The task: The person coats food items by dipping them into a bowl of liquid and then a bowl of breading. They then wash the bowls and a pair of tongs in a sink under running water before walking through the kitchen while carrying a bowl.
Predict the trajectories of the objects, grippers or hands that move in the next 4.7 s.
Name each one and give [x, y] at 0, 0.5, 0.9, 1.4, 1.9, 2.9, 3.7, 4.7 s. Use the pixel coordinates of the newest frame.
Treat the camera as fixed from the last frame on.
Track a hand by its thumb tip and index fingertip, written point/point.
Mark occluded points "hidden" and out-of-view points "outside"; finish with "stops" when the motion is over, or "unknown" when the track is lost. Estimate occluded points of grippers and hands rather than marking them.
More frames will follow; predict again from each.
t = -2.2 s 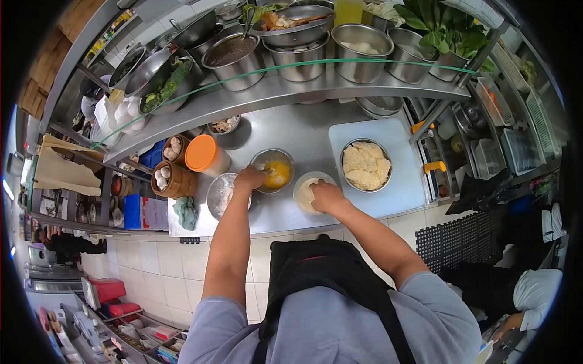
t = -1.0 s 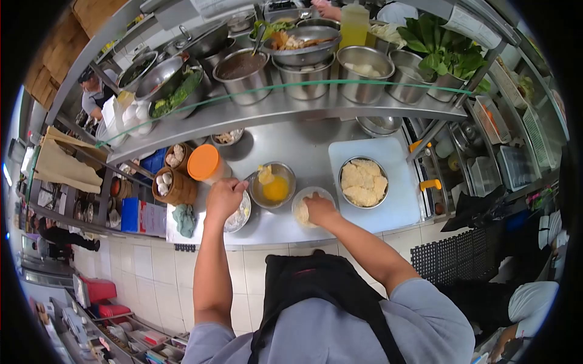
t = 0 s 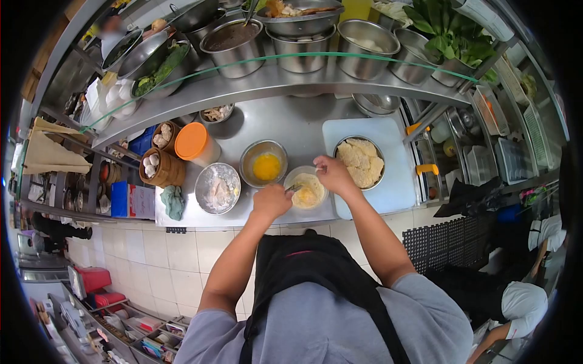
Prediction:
metal tongs: [292, 188] [280, 187] [252, 188] [235, 196] [239, 197] [210, 196] stops
left hand: [292, 193]/[283, 198] [282, 192]/[273, 196] [249, 199]/[244, 208] [233, 207]/[229, 218] [236, 206]/[231, 217] [211, 202]/[215, 212] [208, 205]/[215, 214] [206, 204]/[213, 214]
right hand: [321, 171]/[317, 162] [306, 188]/[307, 179] [308, 192]/[304, 185] [304, 181]/[306, 178] [303, 194]/[304, 179] [304, 192]/[303, 181] [302, 190]/[304, 181] [306, 188]/[307, 181]

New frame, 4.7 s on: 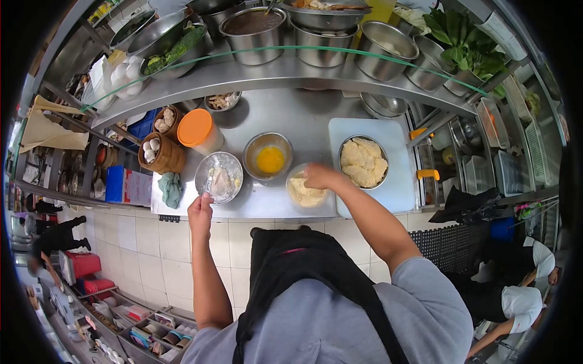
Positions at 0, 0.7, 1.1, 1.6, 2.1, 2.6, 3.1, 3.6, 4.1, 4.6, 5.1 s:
metal tongs: [210, 183] [210, 184] [207, 186] [209, 187] [208, 188] [211, 190] [198, 189] [210, 181] [206, 160] [268, 157] [255, 151]
coated fillet piece: [306, 190] [300, 185] [302, 187] [300, 184] [307, 182] [376, 159] [357, 155] [357, 154] hidden hidden hidden
coated fillet piece: hidden hidden hidden hidden hidden hidden hidden [217, 179] [216, 153] [274, 156] [261, 152]
left hand: [207, 193]/[214, 204] [208, 195]/[215, 205] [206, 196]/[213, 206] [206, 197]/[213, 207] [207, 199]/[213, 208] [208, 201]/[215, 211] [199, 197]/[197, 204] [213, 190]/[205, 192] [200, 168]/[202, 175] [264, 159]/[260, 159] [252, 152]/[242, 149]
right hand: [310, 183]/[311, 177] [306, 190]/[308, 179] [308, 189]/[310, 186] [308, 190]/[309, 181] [310, 184]/[310, 178] [377, 156]/[378, 152] [361, 151]/[362, 144] [305, 192]/[305, 185] [314, 197]/[315, 196] [312, 204]/[312, 203] [337, 191]/[336, 189]

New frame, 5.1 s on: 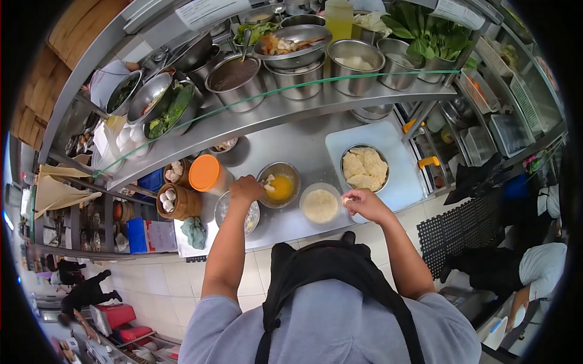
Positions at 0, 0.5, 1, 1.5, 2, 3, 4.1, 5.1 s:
metal tongs: [264, 184] [267, 186] [278, 181] [263, 180] [270, 194] [254, 188] [305, 203] [245, 219]
coated fillet piece: [270, 184] [281, 183] [284, 179] [274, 186] [274, 185] [270, 180] [324, 207] [316, 208]
left hand: [262, 186]/[252, 184] [264, 188]/[257, 189] [275, 184]/[272, 186] [263, 182]/[254, 183] [267, 197]/[262, 194] [252, 195]/[251, 197] [300, 212]/[294, 212] [246, 229]/[246, 231]
right hand: [345, 203]/[344, 202] [349, 202]/[347, 200] [345, 207]/[344, 207] [348, 208]/[345, 207] [347, 206]/[344, 204] [320, 212]/[310, 197] [333, 191]/[329, 185] [320, 203]/[318, 199]

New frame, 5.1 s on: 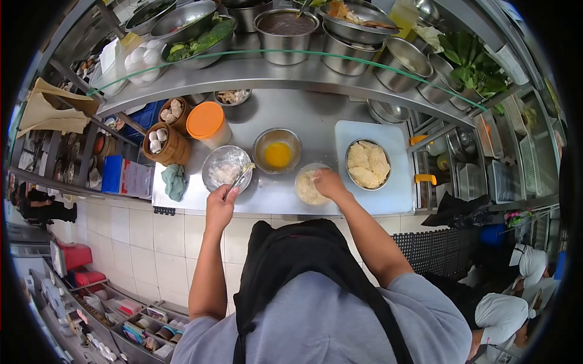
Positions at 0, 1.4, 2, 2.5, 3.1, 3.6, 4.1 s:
right hand: [316, 183]/[315, 179] [319, 190]/[322, 184] [312, 194]/[311, 191] [316, 182]/[314, 174] [309, 194]/[310, 192] [314, 189]/[315, 180] [315, 195]/[316, 191]

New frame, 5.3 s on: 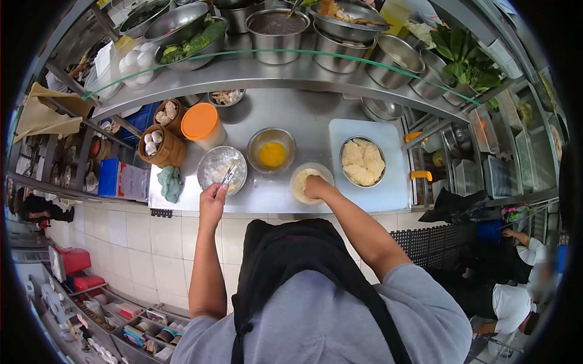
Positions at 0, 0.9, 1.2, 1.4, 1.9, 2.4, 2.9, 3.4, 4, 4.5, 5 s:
metal tongs: [229, 176] [222, 179] [217, 178] [218, 182] [210, 186] [203, 184] [207, 180] [208, 179] [204, 181] [215, 175] [222, 170]
left hand: [227, 186]/[229, 191] [221, 190]/[222, 195] [218, 188]/[219, 192] [219, 189]/[219, 192] [210, 192]/[212, 195] [203, 189]/[205, 189] [206, 187]/[208, 186] [207, 189]/[208, 189] [202, 189]/[207, 191] [214, 184]/[218, 188] [220, 180]/[224, 184]
right hand: [308, 192]/[310, 187] [307, 188]/[308, 183] [305, 192]/[308, 183] [303, 192]/[310, 177] [311, 180]/[314, 175] [309, 192]/[308, 191] [303, 190]/[303, 187] [308, 185]/[311, 177] [311, 183]/[312, 180] [306, 189]/[310, 179] [308, 188]/[309, 184]

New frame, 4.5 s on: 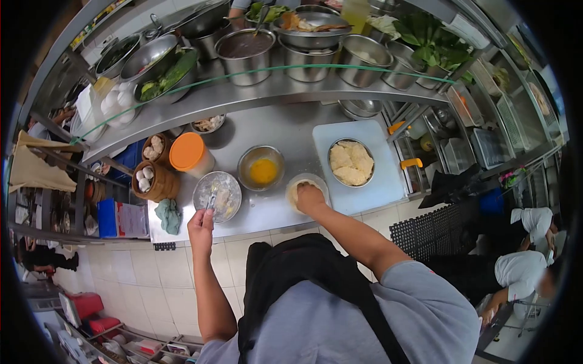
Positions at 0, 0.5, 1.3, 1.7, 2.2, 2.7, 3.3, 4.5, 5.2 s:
metal tongs: [210, 201] [216, 196] [203, 202] [202, 207] [200, 196] [204, 198] [208, 204] [194, 200] [256, 178]
coated fillet piece: [297, 193] [299, 194] [341, 157] [342, 158] hidden hidden hidden hidden hidden
floured fillet piece: hidden hidden [218, 200] [218, 200] [215, 199] [217, 201] [225, 200] [210, 197] [265, 172]
left hand: [212, 211]/[216, 214] [216, 206]/[221, 209] [203, 211]/[200, 212] [201, 215]/[195, 214] [190, 198]/[190, 196] [194, 197]/[193, 193] [205, 213]/[201, 205] [188, 205]/[187, 203] [256, 174]/[247, 171]
right hand: [301, 200]/[303, 190] [302, 198]/[303, 194] [341, 154]/[342, 155] [315, 185]/[315, 185] [307, 190]/[307, 191] [237, 210]/[237, 218] [248, 203]/[248, 213] [250, 211]/[251, 215] [318, 193]/[315, 193]

